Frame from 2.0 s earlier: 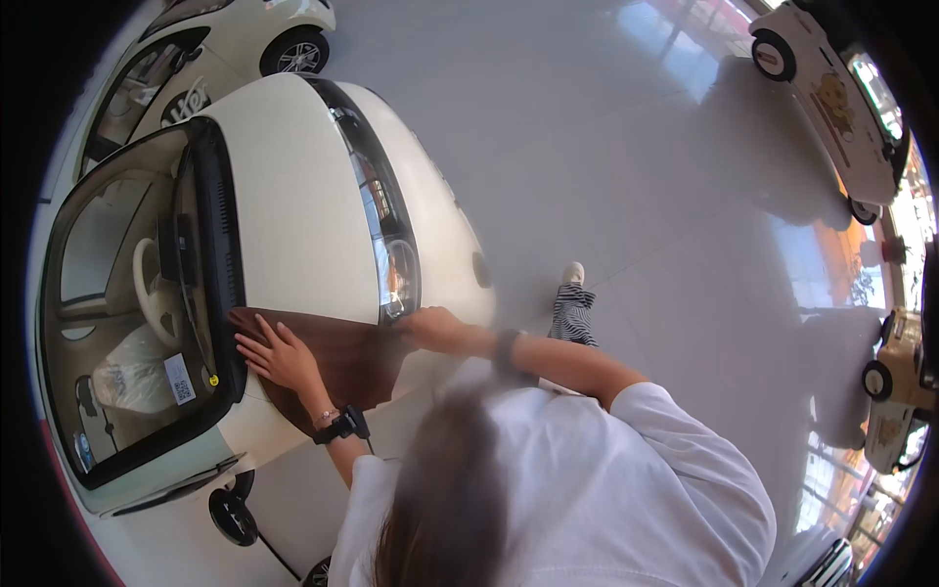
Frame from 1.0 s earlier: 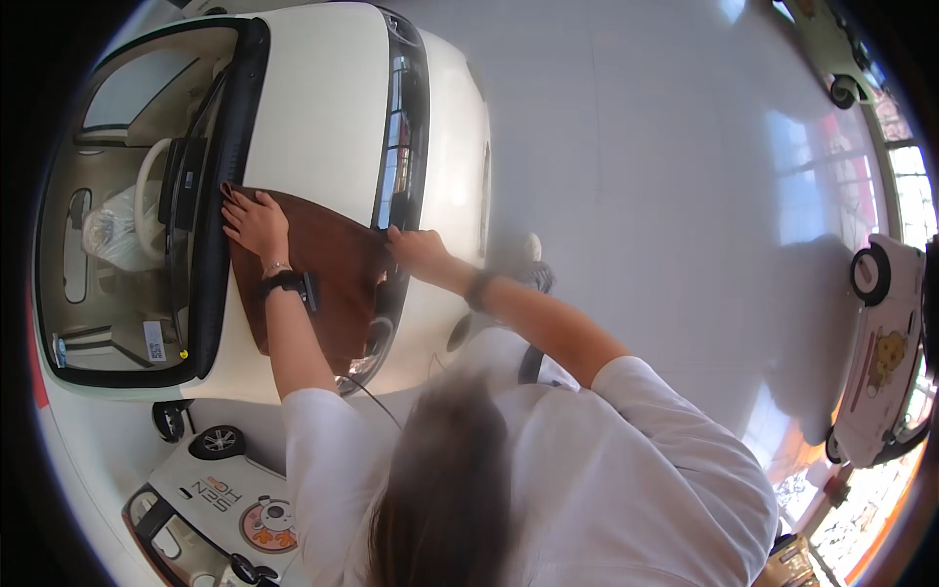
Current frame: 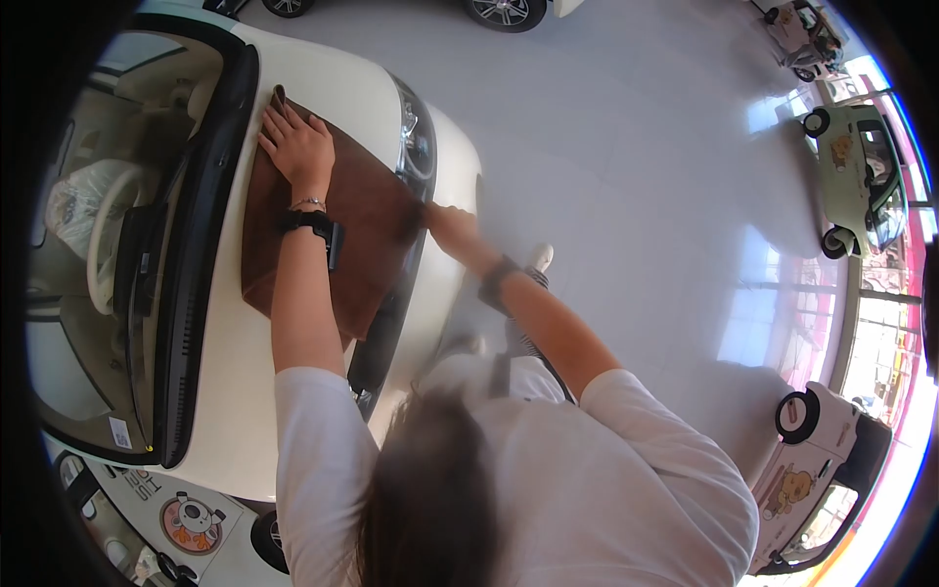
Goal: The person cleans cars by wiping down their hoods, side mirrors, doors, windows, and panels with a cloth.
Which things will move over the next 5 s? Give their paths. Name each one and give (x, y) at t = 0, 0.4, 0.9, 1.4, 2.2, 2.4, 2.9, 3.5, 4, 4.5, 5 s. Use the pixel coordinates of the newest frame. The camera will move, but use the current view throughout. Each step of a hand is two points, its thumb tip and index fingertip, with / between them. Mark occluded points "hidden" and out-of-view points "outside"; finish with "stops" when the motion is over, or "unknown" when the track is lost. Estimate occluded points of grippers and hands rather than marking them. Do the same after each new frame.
brown cleaning cloth: (343, 220) (356, 163) (383, 134) (380, 78) (355, 52) (346, 33) outside outside outside outside outside
right hand: (425, 214)/(431, 220) (437, 171)/(446, 175) (449, 121)/(454, 128) (435, 73)/(442, 77) (394, 54)/(397, 55) (370, 34)/(374, 36) outside outside outside outside unknown

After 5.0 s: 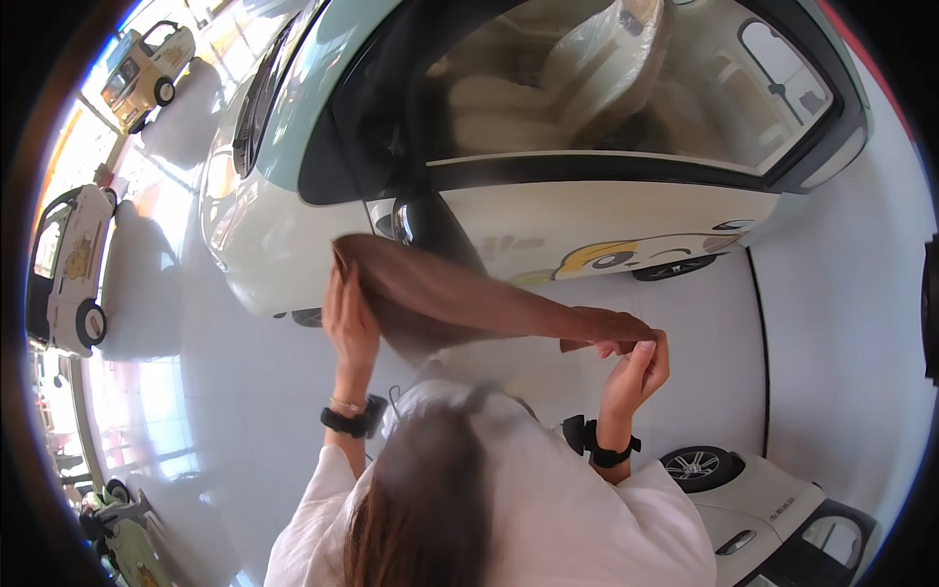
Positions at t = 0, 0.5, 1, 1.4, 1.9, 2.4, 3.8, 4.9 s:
brown cleaning cloth: (455, 302) (423, 203) (401, 206) (421, 212) (436, 253) (440, 298) (455, 243) (486, 286)
left hand: (351, 290)/(351, 263) (417, 189)/(424, 163) (410, 175)/(427, 173) (413, 194)/(423, 173) (418, 285)/(393, 256) (405, 295)/(397, 279) (401, 179)/(422, 171) (447, 280)/(459, 261)
right hand: (649, 336)/(626, 343) (401, 235)/(394, 204) (385, 204)/(384, 165) (404, 227)/(401, 187) (455, 313)/(446, 288) (480, 319)/(480, 304) (471, 301)/(468, 283) (480, 298)/(458, 301)

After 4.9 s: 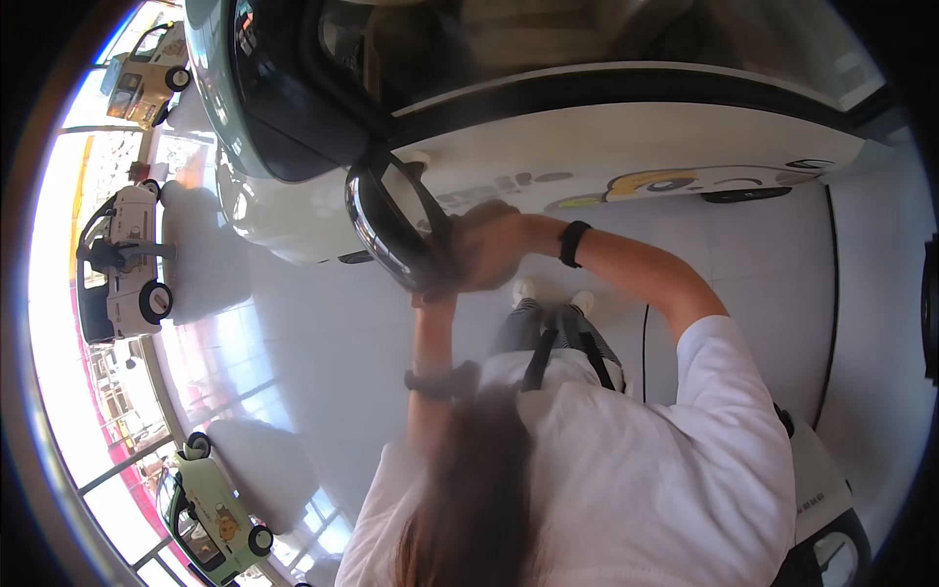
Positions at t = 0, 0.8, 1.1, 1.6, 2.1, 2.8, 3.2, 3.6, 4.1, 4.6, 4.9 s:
brown cleaning cloth: (472, 249) (473, 217) (447, 255) (461, 290) (425, 274) (474, 267) (569, 311) (649, 293) hidden hidden hidden
left hand: (420, 252)/(436, 225) (421, 300)/(429, 279) (413, 316)/(416, 287) (402, 328)/(413, 297) (361, 269)/(353, 259) (424, 287)/(420, 296) (513, 310)/(518, 291) (605, 283)/(609, 269) (796, 142)/(791, 106) unknown
right hand: (469, 263)/(441, 269) (484, 163)/(472, 138) (427, 187)/(427, 170) (442, 241)/(440, 232) (451, 240)/(446, 224) (500, 217)/(519, 205) (637, 307)/(641, 308) (711, 306)/(706, 311) unknown

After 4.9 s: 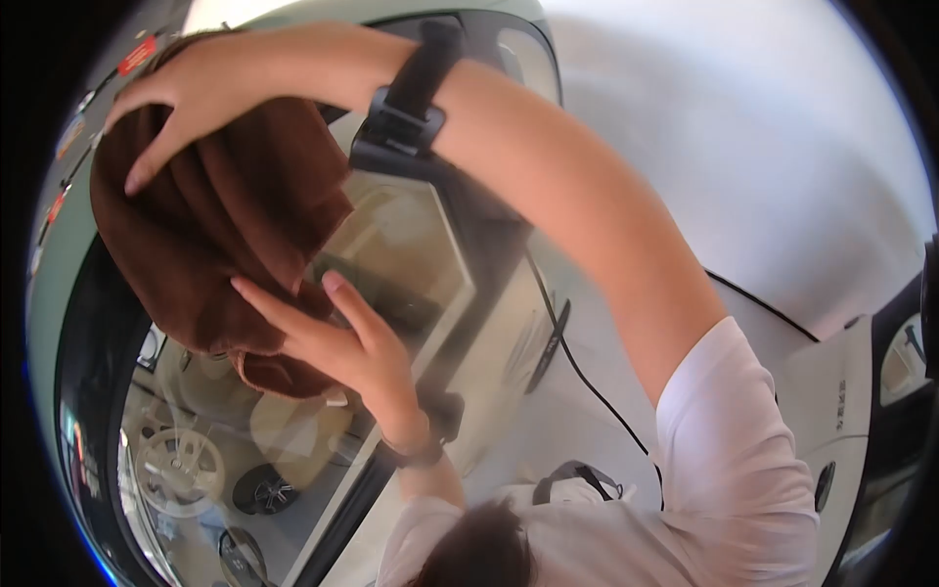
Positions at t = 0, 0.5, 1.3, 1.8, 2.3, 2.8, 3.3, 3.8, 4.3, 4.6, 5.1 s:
brown cleaning cloth: (235, 213) (456, 77) (539, 60) (540, 45) (537, 50) (532, 95) (559, 157) (573, 159) (595, 180) (566, 207) (503, 271)
left hand: (328, 272)/(240, 277) (508, 126)/(455, 103) (566, 88)/(544, 75) (568, 79)/(544, 68) (550, 81)/(531, 69) (552, 136)/(540, 130) (592, 173)/(586, 175) (604, 185)/(596, 184) (636, 216)/(625, 212) (618, 254)/(605, 251) (541, 378)/(523, 377)
right hand: (140, 201)/(116, 131) (406, 24)/outside (518, 16)/outside (515, 15)/outside (525, 15)/outside (523, 70)/(511, 52) (546, 154)/(527, 134) (552, 151)/(538, 129) (549, 159)/(536, 128) (521, 188)/(508, 158) (472, 243)/(454, 204)

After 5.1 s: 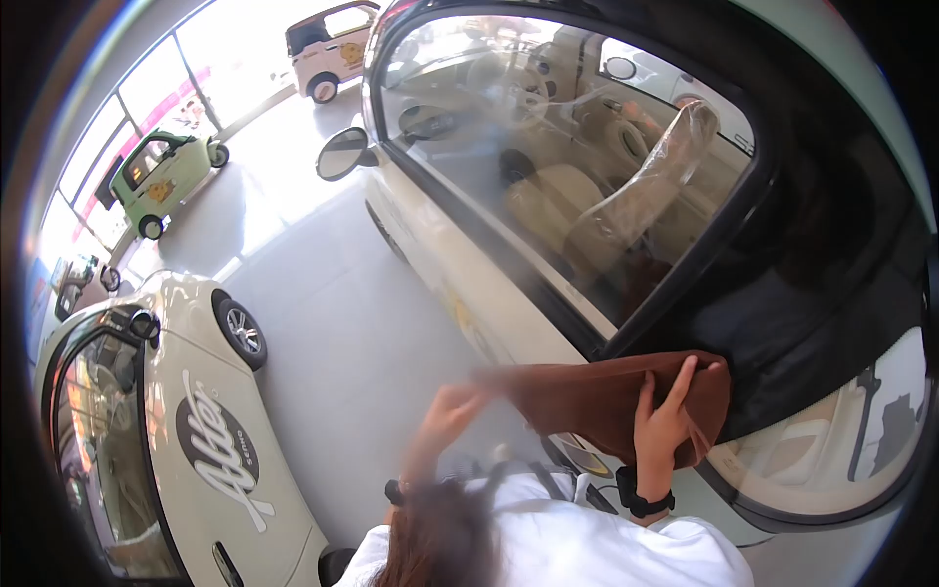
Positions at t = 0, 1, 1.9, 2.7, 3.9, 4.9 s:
brown cleaning cloth: (609, 402) (404, 251) (350, 164) (307, 149) (362, 77) (353, 104)
left hand: (489, 400)/(500, 388) (351, 273)/(362, 268) (300, 184)/(306, 184) (283, 152)/(289, 153) (354, 95)/(363, 85) (341, 111)/(346, 112)
right hand: (654, 378)/(694, 356) (436, 242)/(448, 208) (365, 171)/(372, 149) (323, 155)/(327, 139) (371, 62)/(376, 49) (352, 92)/(361, 83)

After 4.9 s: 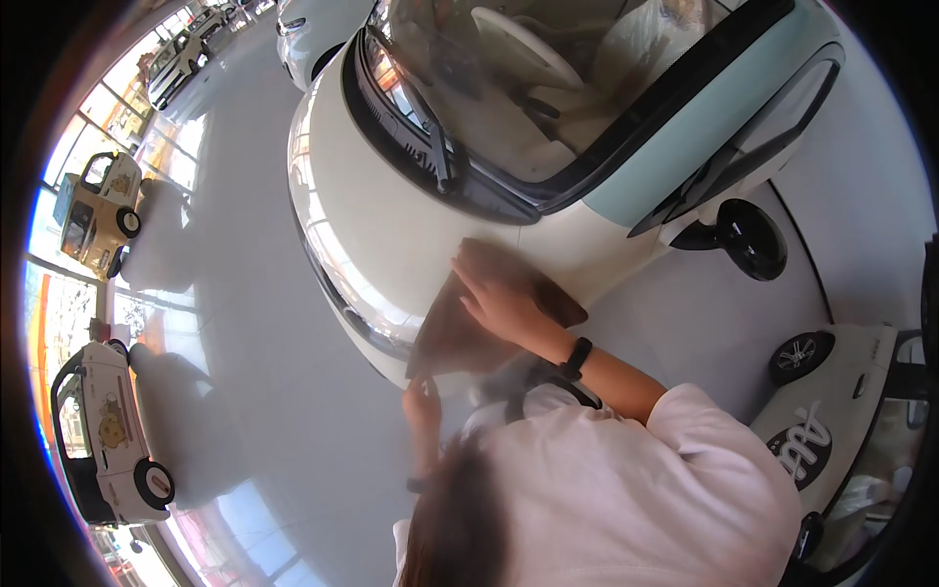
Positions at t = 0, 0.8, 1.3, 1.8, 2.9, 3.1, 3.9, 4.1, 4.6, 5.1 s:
brown cleaning cloth: (481, 314) (444, 301) (400, 261) (377, 243) (435, 346) (464, 368) (595, 290) (608, 327) (684, 419) (750, 518)
left hand: (428, 377)/(424, 368) (401, 284)/(375, 267) (346, 249)/(336, 238) (325, 224)/(303, 243) (448, 377)/(443, 380) (472, 395)/(460, 399) (570, 260)/(549, 223) (573, 293)/(560, 266) (624, 398)/(637, 368) (735, 497)/(752, 476)
right hand: (465, 301)/(458, 259) (451, 278)/(415, 223) (386, 224)/(362, 172) (360, 199)/(334, 162) (385, 345)/(364, 330) (428, 363)/(406, 352) (642, 316)/(648, 280) (653, 373)/(669, 339) (688, 463)/(716, 443) (738, 548)/(758, 541)

